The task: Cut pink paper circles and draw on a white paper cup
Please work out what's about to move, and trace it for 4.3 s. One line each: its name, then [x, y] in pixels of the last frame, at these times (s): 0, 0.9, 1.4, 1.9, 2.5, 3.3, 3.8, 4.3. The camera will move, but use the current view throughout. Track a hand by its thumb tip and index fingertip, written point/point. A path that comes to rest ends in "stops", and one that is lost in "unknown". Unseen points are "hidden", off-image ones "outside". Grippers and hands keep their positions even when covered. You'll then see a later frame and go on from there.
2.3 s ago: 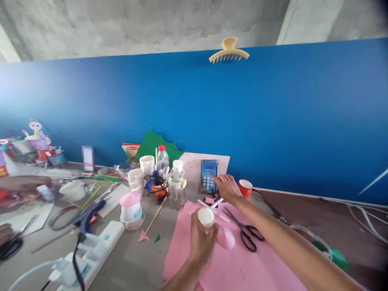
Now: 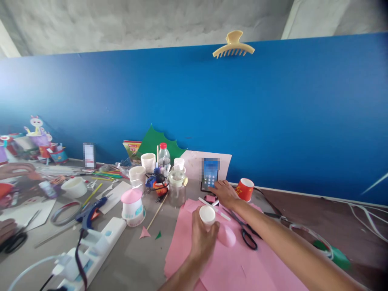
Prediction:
right hand: [218, 192]/[209, 189] [223, 190]/[212, 185] [224, 190]/[212, 186] [236, 214]/[228, 208] [226, 236]/[221, 220] [213, 193]/[213, 184] [228, 228]/[222, 218] [227, 239]/[220, 221]

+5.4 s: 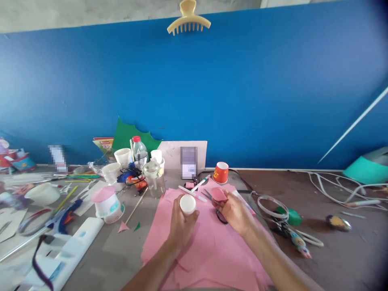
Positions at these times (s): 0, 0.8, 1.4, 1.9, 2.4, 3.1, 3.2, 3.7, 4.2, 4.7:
white paper cup: [187, 206] [195, 213] [191, 212] [187, 209] [203, 220] [204, 231] [205, 234] stops
pink paper circle: [218, 195] [218, 204] [219, 208] hidden hidden hidden hidden hidden hidden hidden
white marker pen: [193, 194] [193, 194] [193, 194] [193, 194] [193, 194] [193, 194] [193, 194] [188, 200] [196, 210] hidden
left hand: [195, 210]/[187, 197] [200, 213]/[192, 200] [185, 202]/[189, 201] [178, 196]/[187, 197] [203, 222]/[201, 207] [203, 228]/[206, 210] [196, 219]/[202, 208] [183, 201]/[179, 194] [182, 208]/[185, 201] [185, 211]/[190, 204]
right hand: [224, 189]/[217, 192] [224, 191]/[218, 189] [215, 201]/[211, 196] [220, 197]/[215, 197] [209, 198]/[205, 196] [205, 195]/[202, 197] [205, 195]/[202, 197] [203, 201]/[200, 201] [205, 190]/[202, 189] [197, 179]/[193, 173]

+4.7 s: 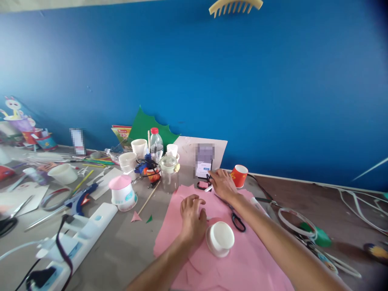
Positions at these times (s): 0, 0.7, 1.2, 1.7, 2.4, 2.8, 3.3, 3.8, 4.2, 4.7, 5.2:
black smartphone: [204, 161] [204, 161] [204, 161] [204, 161] [198, 165] stops
right hand: [212, 179]/[208, 172] [211, 175]/[209, 169] [210, 177]/[209, 171] [213, 165]/[212, 162] [203, 161]/[203, 160] [205, 161]/[204, 158] [212, 168]/[205, 165] [210, 169]/[202, 164] [210, 174]/[204, 171] [212, 173]/[206, 170] [213, 170]/[206, 167]

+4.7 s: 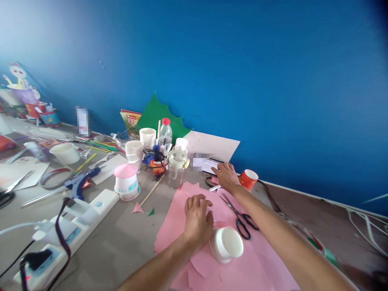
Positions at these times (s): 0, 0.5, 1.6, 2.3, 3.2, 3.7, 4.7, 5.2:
black smartphone: [206, 163] [206, 163] [206, 163] [206, 163] [206, 163] [206, 163] [211, 158] [214, 155]

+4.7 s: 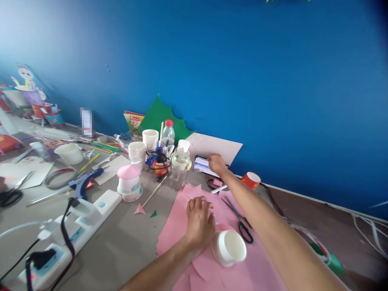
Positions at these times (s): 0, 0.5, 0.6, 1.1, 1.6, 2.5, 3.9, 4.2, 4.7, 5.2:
white paper cup: [229, 248] [229, 248] [229, 248] [229, 248] [229, 248] [229, 248] [229, 248] [229, 248] [229, 248] [241, 255]
white marker pen: hidden hidden hidden hidden hidden hidden [237, 213] [240, 215] [244, 217] [273, 208]
left hand: [207, 215]/[214, 208] [207, 214]/[214, 208] [207, 214]/[214, 208] [207, 213]/[213, 207] [207, 212]/[213, 208] [207, 220]/[214, 216] [218, 215]/[223, 216] [220, 218]/[226, 220] [222, 220]/[228, 220] [243, 267]/[232, 211]

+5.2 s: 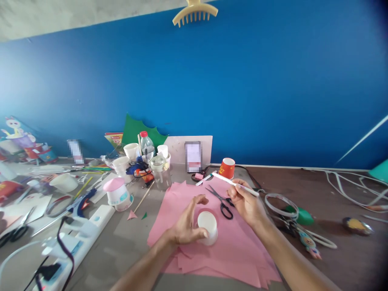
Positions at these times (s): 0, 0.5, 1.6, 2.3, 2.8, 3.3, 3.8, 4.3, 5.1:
white paper cup: [207, 227] [206, 217] [207, 218] [207, 218] [207, 218] [204, 213] [198, 200] [205, 211] [202, 207]
white marker pen: [235, 184] [233, 187] [226, 194] [214, 198] [229, 181] [219, 188] [227, 191] [231, 181] [225, 188]
left hand: [206, 235]/[204, 196] [214, 231]/[207, 201] [199, 207]/[196, 194] [199, 206]/[202, 205] [205, 219]/[195, 188] [210, 220]/[201, 192] [193, 198]/[192, 184] [210, 221]/[198, 191] [200, 204]/[200, 193]
right hand: [236, 184]/[234, 183] [239, 186]/[226, 178] [221, 193]/[219, 193] [224, 194]/[218, 195] [237, 183]/[230, 177] [217, 200]/[213, 190] [226, 193]/[220, 187] [233, 191]/[226, 184] [225, 196]/[221, 190]

